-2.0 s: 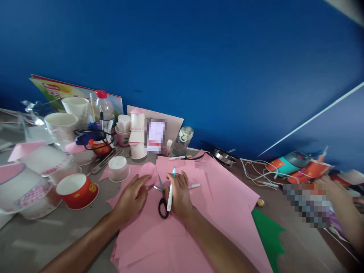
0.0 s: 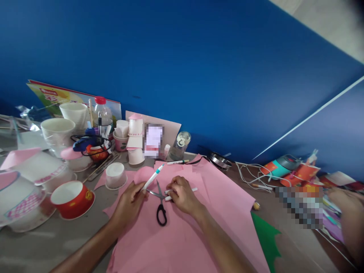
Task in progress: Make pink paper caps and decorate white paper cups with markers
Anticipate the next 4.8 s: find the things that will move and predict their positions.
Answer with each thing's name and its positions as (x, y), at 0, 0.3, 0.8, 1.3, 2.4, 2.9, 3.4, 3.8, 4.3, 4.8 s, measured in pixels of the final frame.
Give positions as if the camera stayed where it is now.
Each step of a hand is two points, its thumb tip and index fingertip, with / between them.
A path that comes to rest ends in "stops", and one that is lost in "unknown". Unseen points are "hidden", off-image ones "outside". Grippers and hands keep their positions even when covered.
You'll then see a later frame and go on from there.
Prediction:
pink paper circle: (144, 178) (144, 178) (148, 181) (151, 183) (152, 183) (153, 183) (154, 183) (140, 171) (146, 178) (146, 179)
white marker with teal band: (152, 178) (154, 180) (160, 183) (166, 185) (165, 188) (166, 188) (171, 188) (174, 168) (162, 184) (162, 184)
white cap of teal marker: (168, 199) (172, 200) (183, 175) (182, 177) (178, 183) (178, 186) (180, 185) hidden hidden hidden
right hand: (170, 189)/(166, 192) (172, 188)/(168, 192) (184, 174)/(182, 173) (183, 176)/(181, 175) (174, 184)/(172, 185) (173, 187)/(171, 188) (174, 185)/(173, 186) (180, 176)/(179, 166) (162, 205)/(163, 206) (168, 207)/(168, 204)

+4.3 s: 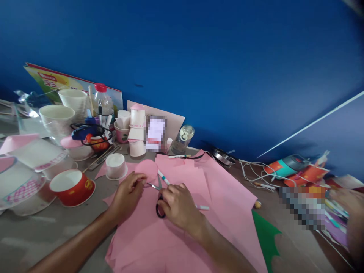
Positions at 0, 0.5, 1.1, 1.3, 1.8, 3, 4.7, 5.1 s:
pink paper circle: (146, 171) (146, 171) (140, 168) (141, 170) (142, 170) (156, 185) (142, 172) (140, 170)
black-handled scissors: (160, 193) (163, 193) (171, 189) (175, 186) (168, 183) (170, 180) (164, 193) (156, 199)
left hand: (144, 180)/(148, 178) (145, 180)/(147, 178) (142, 175)/(142, 171) (141, 174)/(142, 173) (142, 176)/(142, 171) (149, 182)/(145, 169) (138, 172)/(137, 180) (135, 172)/(135, 179)
right hand: (162, 198)/(162, 198) (168, 200)/(167, 197) (178, 193)/(176, 192) (179, 186)/(179, 185) (170, 195)/(163, 183) (162, 191)/(164, 178) (160, 199)/(160, 191) (156, 210)/(153, 205)

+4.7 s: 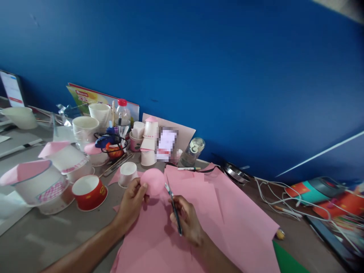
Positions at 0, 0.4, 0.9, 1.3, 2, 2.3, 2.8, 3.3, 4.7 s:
pink paper circle: (153, 182) (151, 180) (150, 180) (151, 181) (152, 181) (151, 181) (151, 181) (150, 180) (168, 206)
black-handled scissors: (173, 206) (165, 212) (164, 211) (163, 211) (163, 209) (163, 210) (163, 209) (175, 194) (179, 188)
left hand: (149, 182)/(147, 189) (147, 181)/(146, 188) (147, 181)/(145, 189) (147, 182)/(145, 189) (148, 182)/(146, 189) (147, 182)/(146, 189) (147, 181)/(146, 189) (148, 180)/(145, 188) (168, 206)/(166, 205)
right hand: (169, 213)/(169, 204) (164, 224)/(161, 218) (161, 223)/(159, 216) (160, 223)/(159, 217) (159, 221)/(159, 215) (159, 220)/(158, 215) (161, 220)/(158, 214) (177, 203)/(175, 192) (172, 202)/(170, 206)

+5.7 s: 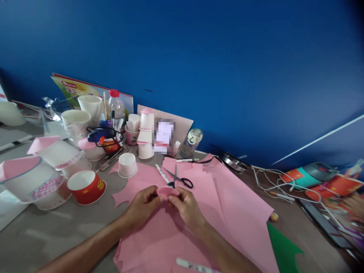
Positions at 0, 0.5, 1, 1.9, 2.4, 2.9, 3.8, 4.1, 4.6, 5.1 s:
pink paper circle: (168, 192) (170, 194) (168, 197) (163, 198) (165, 210) (169, 195) (158, 177) stops
white marker with pink band: (196, 267) (196, 267) (196, 267) (196, 267) (196, 267) (196, 267) (196, 267) (196, 267) (196, 267) (210, 236)
left hand: (164, 195)/(160, 201) (165, 197)/(162, 201) (164, 196)/(161, 202) (154, 194)/(162, 195) (155, 198)/(166, 197) (165, 194)/(165, 196) (153, 179)/(148, 189) (153, 180)/(148, 188) (153, 182)/(147, 189) (153, 183)/(147, 191)
right hand: (169, 196)/(170, 202) (164, 198)/(167, 206) (164, 198)/(170, 204) (182, 201)/(172, 188) (175, 196)/(171, 185) (179, 185)/(182, 177) (193, 164)/(191, 166) (193, 163)/(194, 167) (202, 264)/(194, 245) (206, 231)/(206, 234)

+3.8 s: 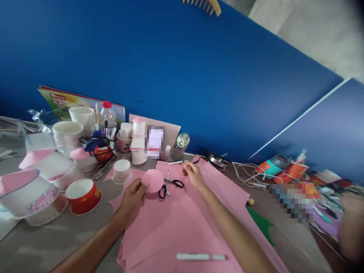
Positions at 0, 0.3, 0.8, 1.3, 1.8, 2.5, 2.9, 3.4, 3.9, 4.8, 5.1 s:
pink paper circle: (152, 180) (153, 180) (153, 181) (154, 182) (155, 184) (158, 188) (162, 199) (165, 206) stops
white marker with pink band: (201, 257) (201, 257) (201, 257) (201, 220) (181, 192) (184, 194) (188, 193) (180, 213) (179, 195) (168, 196) (164, 180)
white cap of pink marker: hidden hidden hidden hidden hidden hidden hidden hidden (191, 192) (192, 188) (225, 177)
left hand: (149, 182)/(145, 191) (149, 182)/(145, 191) (149, 184)/(144, 191) (150, 185)/(144, 193) (153, 186)/(146, 193) (157, 186)/(151, 194) (160, 193)/(158, 184) (158, 198)/(163, 188) (159, 197)/(161, 198) (160, 201)/(161, 197) (151, 184)/(147, 197)
right hand: (183, 164)/(182, 167) (184, 164)/(185, 168) (197, 248)/(190, 235) (198, 217)/(198, 220) (181, 182)/(181, 186) (181, 185)/(178, 177) (185, 183)/(182, 175) (171, 205)/(164, 196) (181, 195)/(173, 191) (186, 187)/(186, 189) (219, 173)/(216, 177)

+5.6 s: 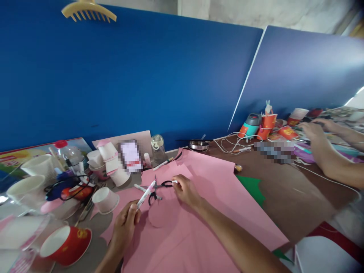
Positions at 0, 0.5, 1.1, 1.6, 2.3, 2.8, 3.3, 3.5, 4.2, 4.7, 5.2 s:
pink paper circle: (160, 213) (160, 213) (160, 213) (160, 213) (160, 213) (160, 213) (160, 213) (160, 213) (160, 213) (144, 209) (144, 205)
white marker with pink band: (146, 195) (147, 196) (153, 197) (155, 200) (158, 200) (159, 200) (165, 179) (170, 176) (167, 177) stops
white cap of pink marker: (175, 182) (174, 183) (176, 180) (174, 182) (168, 190) (168, 190) hidden hidden hidden hidden hidden
left hand: (136, 202)/(138, 216) (138, 203)/(142, 210) (143, 205)/(147, 207) (145, 207)/(149, 208) (145, 209)/(150, 211) (146, 209)/(150, 212) (139, 204)/(140, 200) (144, 206)/(146, 203) (151, 214)/(155, 209) (134, 204)/(136, 202) (136, 201)/(130, 194)
right hand: (174, 183)/(171, 183) (175, 185)/(170, 181) (173, 182)/(173, 183) (171, 185)/(171, 185) (163, 193)/(164, 193) (162, 193)/(163, 195) (175, 178)/(176, 179) (177, 177)/(178, 177) (175, 185)/(171, 181) (169, 190)/(164, 189) (167, 193)/(163, 194)

